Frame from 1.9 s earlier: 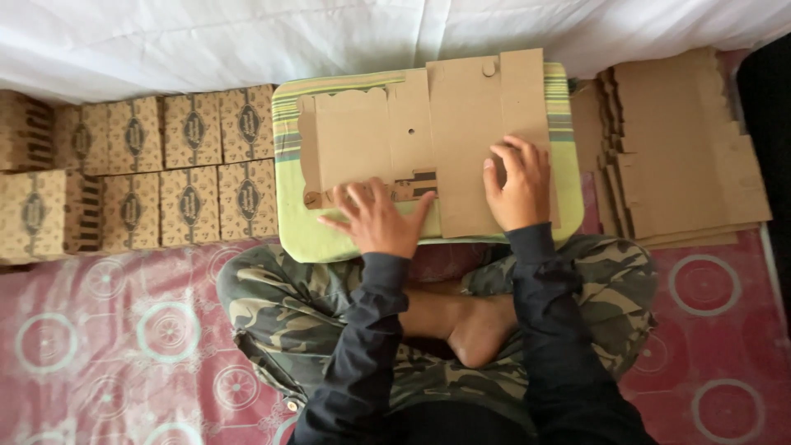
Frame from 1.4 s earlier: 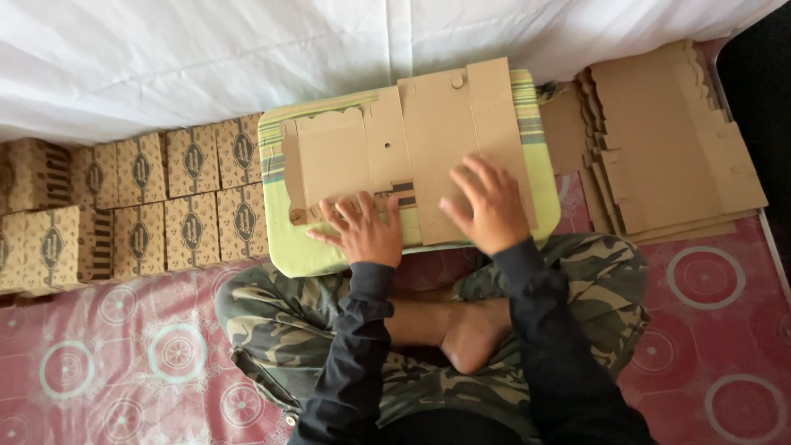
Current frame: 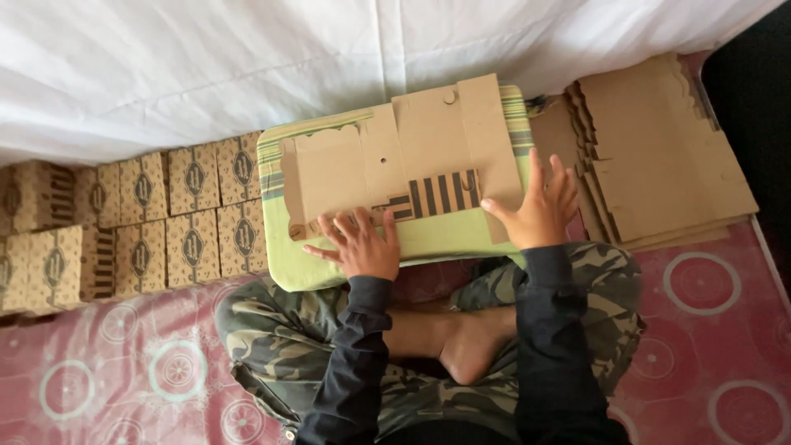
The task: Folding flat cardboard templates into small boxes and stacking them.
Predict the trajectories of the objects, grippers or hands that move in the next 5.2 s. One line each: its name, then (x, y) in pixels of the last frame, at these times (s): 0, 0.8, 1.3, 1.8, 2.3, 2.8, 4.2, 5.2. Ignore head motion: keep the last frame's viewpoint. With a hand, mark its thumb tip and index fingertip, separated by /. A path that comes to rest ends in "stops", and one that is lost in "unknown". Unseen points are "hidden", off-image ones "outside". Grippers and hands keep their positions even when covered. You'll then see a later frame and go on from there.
brown cardboard box template: (400, 168) (405, 166) (401, 167) (400, 165) (401, 166) (403, 164) (423, 269) (424, 160)
left hand: (389, 211)/(362, 216) (388, 209)/(359, 215) (388, 210)/(361, 217) (389, 210)/(360, 215) (390, 211)/(360, 217) (387, 214)/(362, 219) (318, 309)/(323, 304) (340, 276)/(310, 268)
right hand: (484, 207)/(531, 153) (502, 242)/(522, 183) (490, 241)/(502, 187) (480, 187)/(506, 148) (514, 192)/(537, 156) (508, 206)/(528, 203) (557, 274)/(529, 250) (440, 281)/(433, 271)

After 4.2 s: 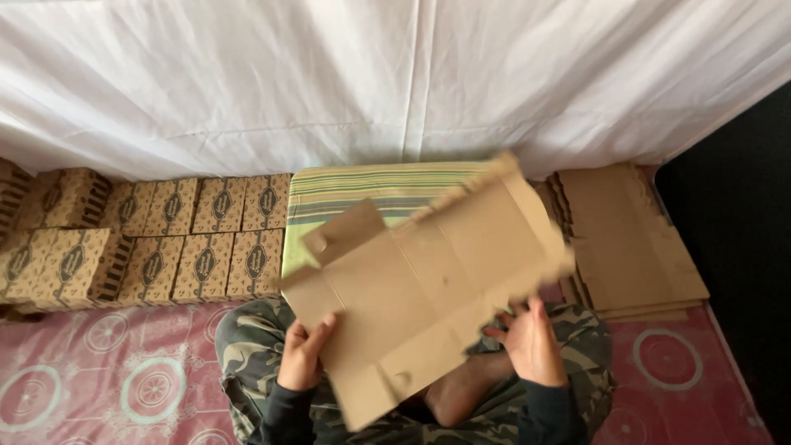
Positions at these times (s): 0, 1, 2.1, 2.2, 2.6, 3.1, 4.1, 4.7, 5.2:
brown cardboard box template: (426, 294) (435, 207) (433, 202) (434, 203) (437, 199) (436, 202) (433, 204) (424, 217) (419, 219)
left hand: (326, 322)/(331, 320) (351, 295)/(325, 285) (387, 274)/(380, 242) (389, 272)/(382, 242) (391, 268)/(383, 242) (429, 262)/(428, 236) (365, 251)/(332, 228) (330, 248)/(317, 233) (333, 257)/(336, 245)
right hand: (540, 306)/(518, 286) (439, 310)/(433, 301) (388, 259)/(386, 241) (388, 260)/(386, 242) (420, 253)/(424, 240) (433, 248)/(433, 238) (450, 251)/(442, 238) (440, 250)/(437, 249) (425, 258)/(423, 246)

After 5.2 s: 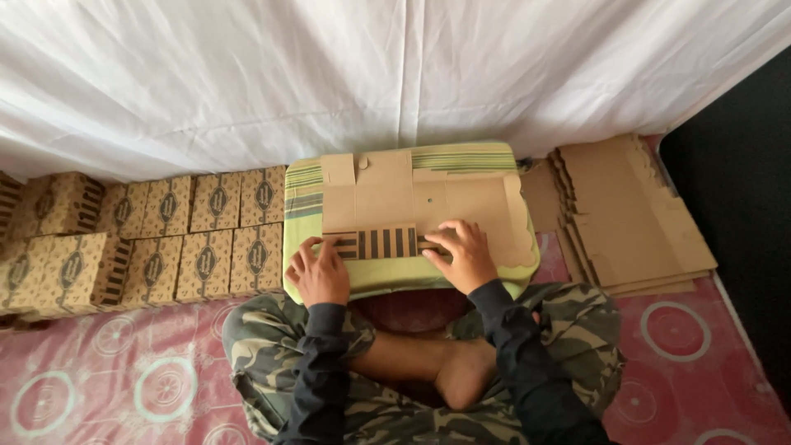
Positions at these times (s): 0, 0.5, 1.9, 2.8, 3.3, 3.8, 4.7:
brown cardboard box template: (420, 211) (422, 213) (420, 210) (424, 211) (425, 211) (426, 214) (400, 223)
left hand: (335, 253)/(337, 241) (332, 252)/(339, 242) (334, 251)/(339, 241) (337, 251)/(341, 242) (336, 252)/(340, 242) (336, 254)/(339, 242) (334, 283)/(323, 289)
right hand: (428, 251)/(426, 238) (438, 249)/(440, 231) (489, 243)/(504, 211) (523, 242)/(528, 227) (526, 248)/(533, 231) (531, 239)/(528, 230) (539, 268)/(539, 255)

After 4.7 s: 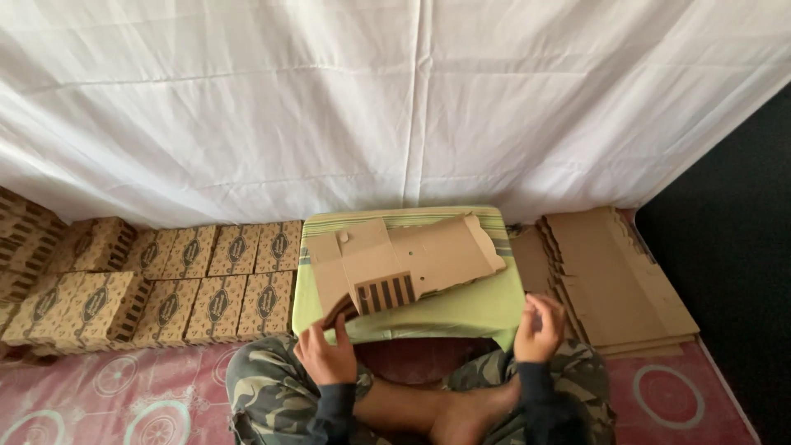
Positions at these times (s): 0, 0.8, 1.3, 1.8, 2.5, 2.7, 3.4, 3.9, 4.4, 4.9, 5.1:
brown cardboard box template: (403, 266) (412, 293) (408, 283) (417, 270) (422, 264) (424, 260) (416, 256) (415, 255) (411, 254) stops
left hand: (341, 318)/(330, 324) (463, 404)/(463, 380) (365, 359)/(327, 338) (391, 362)/(390, 347) (388, 326)/(381, 323) (388, 304)/(380, 304) (387, 292)/(384, 291) (384, 292)/(381, 291) (360, 299)/(350, 296) (371, 317)/(360, 301) (379, 314)/(367, 300)
right hand: (529, 310)/(527, 298) (457, 361)/(446, 322) (463, 331)/(451, 291) (468, 355)/(474, 337) (458, 300)/(454, 297) (470, 284)/(471, 283) (465, 278)/(466, 273) (413, 288)/(408, 290) (383, 314)/(377, 308) stops

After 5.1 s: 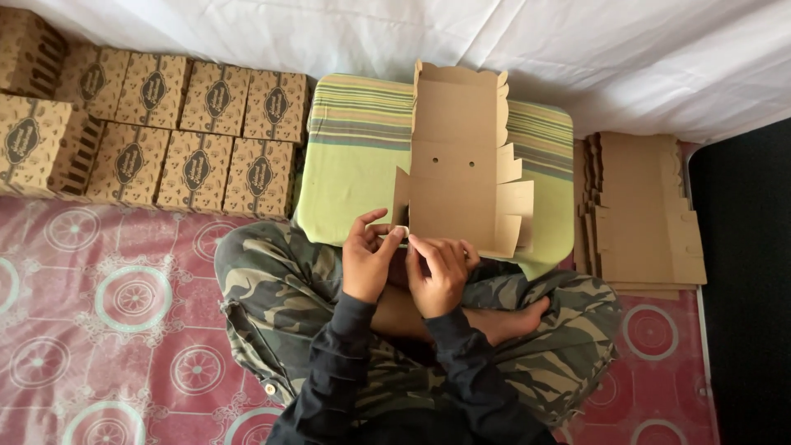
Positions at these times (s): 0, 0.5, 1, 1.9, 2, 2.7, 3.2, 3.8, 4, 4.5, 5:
brown cardboard box template: (454, 169) (455, 167) (455, 169) (455, 167) (455, 167) (487, 171) (485, 172) (483, 170) (481, 169) (484, 172) (470, 166)
left hand: (401, 233)/(386, 211) (402, 230)/(392, 214) (403, 233)/(396, 217) (401, 233)/(400, 222) (407, 232)/(402, 219) (519, 252)/(516, 233) (517, 248)/(519, 234) (515, 249)/(519, 236) (517, 248)/(521, 234) (509, 247)/(514, 233) (513, 245)/(513, 231)
right hand: (412, 242)/(407, 235) (409, 242)/(404, 238) (410, 243)/(404, 240) (410, 245)/(406, 243) (434, 247)/(430, 243) (521, 243)/(536, 221) (515, 239)/(524, 221) (510, 238)/(519, 223) (507, 237)/(516, 223) (507, 237)/(514, 225) (504, 232)/(499, 236)

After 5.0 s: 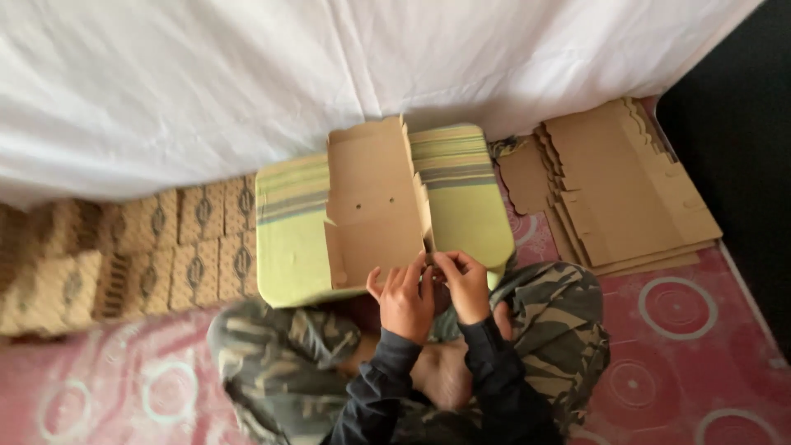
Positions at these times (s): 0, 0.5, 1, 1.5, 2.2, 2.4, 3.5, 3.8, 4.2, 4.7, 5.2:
brown cardboard box template: (377, 209) (369, 208) (369, 207) (375, 205) (377, 206) (376, 205) (376, 214) (377, 217) (377, 216) (381, 225) (383, 231)
left hand: (430, 266)/(425, 254) (422, 270)/(417, 257) (415, 267)/(417, 256) (419, 267)/(423, 254) (424, 268)/(425, 251) (425, 267)/(426, 252) (345, 260)/(337, 216) (351, 262)/(342, 213) (349, 233)/(331, 200) (352, 240)/(324, 202) (341, 246)/(347, 219)
right hand: (438, 256)/(437, 261) (444, 257)/(440, 261) (440, 256)/(435, 261) (437, 256)/(429, 263) (436, 260)/(434, 262) (431, 259)/(429, 267) (429, 231)/(436, 201) (418, 226)/(415, 197) (411, 224)/(404, 198) (414, 231)/(422, 193) (422, 221)/(421, 206)

